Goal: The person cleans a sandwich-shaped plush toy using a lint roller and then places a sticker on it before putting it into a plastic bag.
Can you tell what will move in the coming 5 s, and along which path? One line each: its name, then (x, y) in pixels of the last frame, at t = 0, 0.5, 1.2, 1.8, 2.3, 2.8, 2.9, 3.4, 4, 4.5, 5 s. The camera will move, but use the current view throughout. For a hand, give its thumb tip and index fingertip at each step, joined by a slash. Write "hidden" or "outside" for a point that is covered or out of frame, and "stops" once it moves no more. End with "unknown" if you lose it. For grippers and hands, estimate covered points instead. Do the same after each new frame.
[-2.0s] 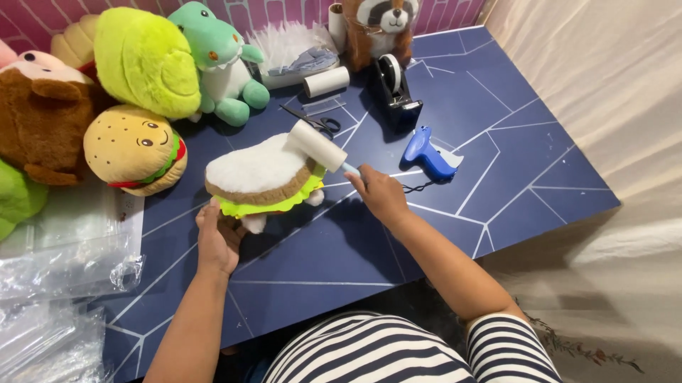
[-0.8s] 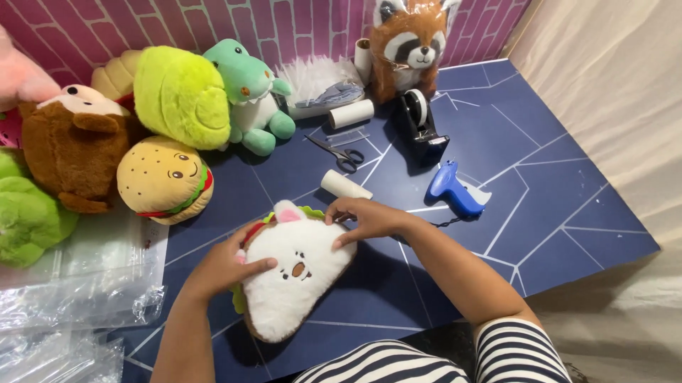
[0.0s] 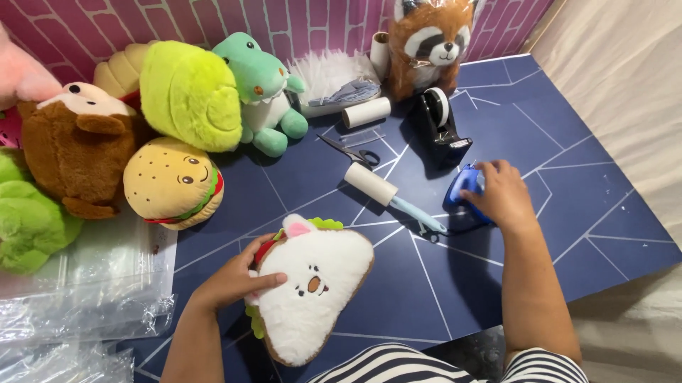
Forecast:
white sandwich plush toy: (310, 285) (305, 298) (303, 303) (316, 312) (323, 315) stops
small paper tag: hidden hidden (375, 116) (360, 235) (359, 231) (366, 216) (352, 238) (324, 259) (319, 258) (326, 267) (325, 267)
left hand: (286, 280)/(275, 236) (288, 271)/(291, 234) (286, 278)/(291, 243) (300, 277)/(296, 237) (316, 257)/(313, 257) (314, 258)/(315, 257) (310, 257)/(312, 253) (309, 261)/(313, 250) (314, 258)/(311, 250) (306, 247)/(311, 245) (314, 260)/(313, 246)
right hand: (463, 195)/(479, 167) (355, 93)/(350, 84) (353, 111)/(359, 101) (377, 251)/(365, 234) (365, 249)/(372, 237) (389, 212)/(369, 216) (373, 234)/(357, 234) (331, 253)/(330, 216) (318, 245)/(313, 223) (315, 253)/(312, 234) (456, 210)/(476, 184)

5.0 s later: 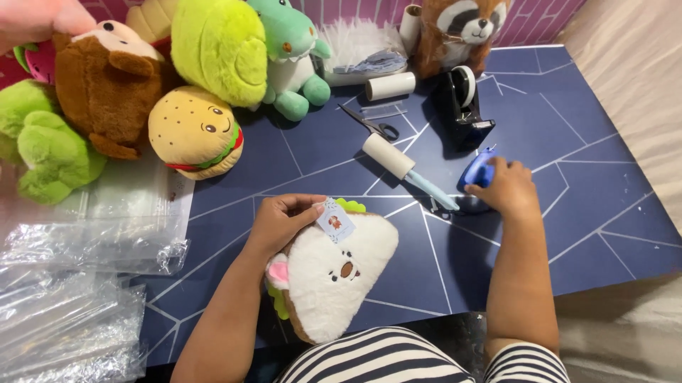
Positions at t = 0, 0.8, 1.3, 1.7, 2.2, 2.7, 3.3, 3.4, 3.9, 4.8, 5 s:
small paper tag: (335, 221) (339, 224) (344, 223) (345, 225) (337, 224) hidden hidden hidden (339, 216) (319, 208) (319, 206)
blue tagging gun: (480, 176) (399, 218) (382, 221) (375, 226) (359, 231) (363, 236) (368, 239) (365, 237) (395, 233) (512, 176) (511, 175)
left hand: (325, 213)/(325, 201) (330, 218)/(327, 202) (330, 209)/(328, 203) (336, 215)/(330, 202) (327, 212)/(326, 201) (334, 220)/(332, 202) (334, 218)/(335, 208) (333, 217)/(334, 207) (322, 212)/(328, 203) (277, 295)/(260, 290) (294, 307)/(265, 272)
right hand: (468, 189)/(491, 165) (389, 231)/(378, 216) (377, 233)/(364, 216) (375, 241)/(363, 214) (367, 245)/(358, 214) (356, 237)/(358, 217) (364, 232)/(367, 224) (363, 234)/(361, 216) (380, 234)/(375, 212) (503, 185)/(531, 165) (501, 161)/(526, 144)

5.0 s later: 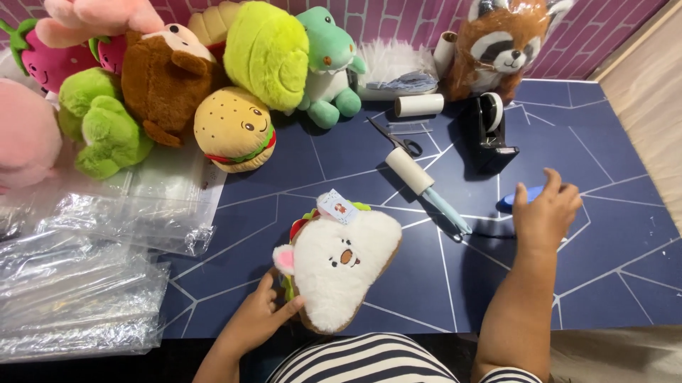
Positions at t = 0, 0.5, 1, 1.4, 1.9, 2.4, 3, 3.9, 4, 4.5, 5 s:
white sandwich plush toy: (338, 262) (354, 230) (374, 200) (368, 208) (368, 208) (368, 208) (373, 215) (400, 236) (418, 232) (391, 260) (362, 234)
small paper tag: (338, 207) (383, 194) (408, 169) (399, 170) (399, 170) (399, 170) hidden hidden (478, 243) hidden hidden
blue tagging gun: (529, 200) (533, 215) stops
clear plastic bag: hidden hidden (156, 226) (183, 224) (254, 241) (270, 248) (182, 207) (263, 257) (275, 255) (297, 239) (272, 240)
left hand: (304, 299)/(280, 264) (241, 233)/(212, 196) (186, 241)/(170, 226) (137, 287)/(131, 282) (160, 263)/(172, 263) (132, 263)/(113, 239) (132, 297)/(125, 277) (304, 272)/(306, 259) (305, 257)/(307, 249) (334, 256)/(326, 227) (367, 300)/(341, 228)
right hand: (521, 186)/(547, 172) (377, 222)/(390, 185) (412, 188)/(419, 174) (384, 252)/(390, 248) (319, 269)/(309, 264) (392, 211)/(385, 210) (368, 235)/(371, 184) (421, 228)/(407, 192) (432, 217)/(428, 179) (404, 239)/(395, 193) (382, 211)/(388, 195)

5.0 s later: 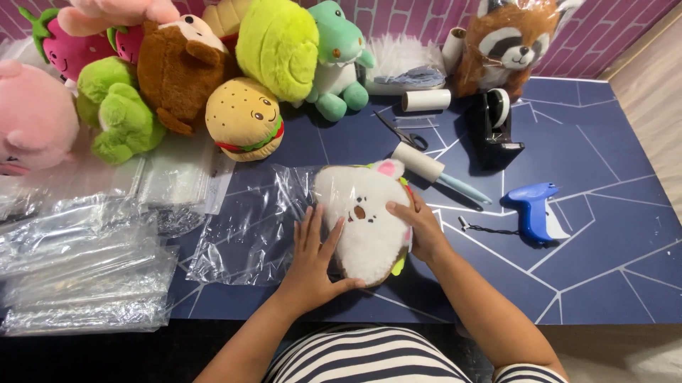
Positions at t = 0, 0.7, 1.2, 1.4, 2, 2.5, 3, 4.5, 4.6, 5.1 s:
white sandwich plush toy: (362, 221) (367, 229) (364, 232) (364, 230) (353, 221) (344, 217) (308, 242) (343, 196) stops
small paper tag: hidden (427, 240) (413, 234) (410, 232) (399, 254) (390, 273) hidden (317, 260) (316, 260) (323, 261)
clear plastic bag: (275, 226) (281, 221) (285, 229) (287, 227) (281, 224) (286, 222) (277, 225) (344, 201) (345, 203) (339, 200)
left hand: (366, 287)/(343, 217) (348, 283)/(355, 279) (361, 293)/(360, 296) (368, 294)/(365, 288) (362, 285)/(356, 284) (379, 272)/(377, 263) (297, 299)/(229, 276) (323, 229)/(312, 224) (323, 231)/(309, 204) (333, 222)/(324, 215)
right hand: (383, 202)/(390, 187) (390, 203)/(375, 200) (378, 225)/(360, 217) (378, 235)/(357, 224) (372, 235)/(380, 191) (366, 230)/(389, 202) (361, 254)/(369, 182) (374, 222)/(390, 209) (372, 229)/(391, 216) (371, 221)/(381, 194)

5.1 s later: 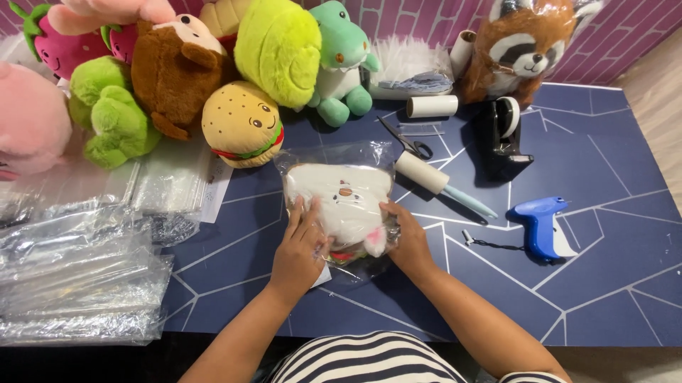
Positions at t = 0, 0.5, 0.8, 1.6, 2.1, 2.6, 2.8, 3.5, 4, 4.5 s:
white sandwich plush toy: (340, 211) (333, 205) (335, 207) (320, 212) (321, 207) (319, 207) (323, 206) (327, 206) (309, 223) (303, 257)
small paper tag: (322, 276) (325, 271) (322, 271) (329, 265) (334, 261) (339, 253) (340, 251) (317, 246) (332, 263) (357, 266)
clear plastic bag: (340, 213) (334, 208) (336, 211) (332, 229) (336, 234) (337, 240) (345, 242) (351, 237) (353, 236) (335, 237)
left hand: (333, 237)/(324, 229) (323, 236)/(332, 231) (315, 252)/(315, 229) (314, 276)/(310, 263) (336, 275)/(334, 275) (362, 334)/(367, 309) (293, 227)/(292, 198) (307, 242)/(290, 210) (308, 241)/(296, 200) (315, 252)/(305, 218)
right hand: (373, 234)/(384, 206) (377, 224)/(385, 220) (363, 232)/(382, 206) (403, 245)/(401, 230) (358, 286)/(345, 279) (341, 252)/(347, 233) (343, 260)/(345, 247) (324, 238)/(320, 231) (486, 265)/(411, 280) (464, 247)/(476, 226)

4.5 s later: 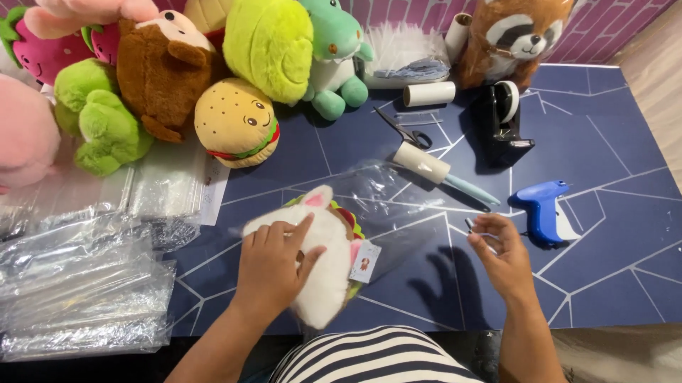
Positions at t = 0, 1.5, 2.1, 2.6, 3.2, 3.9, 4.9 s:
white sandwich plush toy: (309, 255) (353, 181) (341, 208) (330, 185) (331, 207) stops
small paper tag: (364, 262) (414, 164) (399, 173) (394, 202) (389, 236) stops
clear plastic bag: (341, 234) (347, 148) (334, 163) (339, 213) (343, 245) (343, 235) (340, 229)
left hand: (322, 250)/(310, 217) (250, 164)/(247, 153) (249, 148)/(223, 100) (298, 317)/(304, 351) (303, 306)/(327, 300) (315, 309)/(301, 320) (306, 300)/(303, 303)
right hand: (470, 236)/(482, 215) (453, 88)/(441, 88) (448, 87)/(440, 77) (446, 208)/(439, 215) (419, 279)/(398, 281) (423, 286)/(407, 279) (413, 260)/(426, 261)

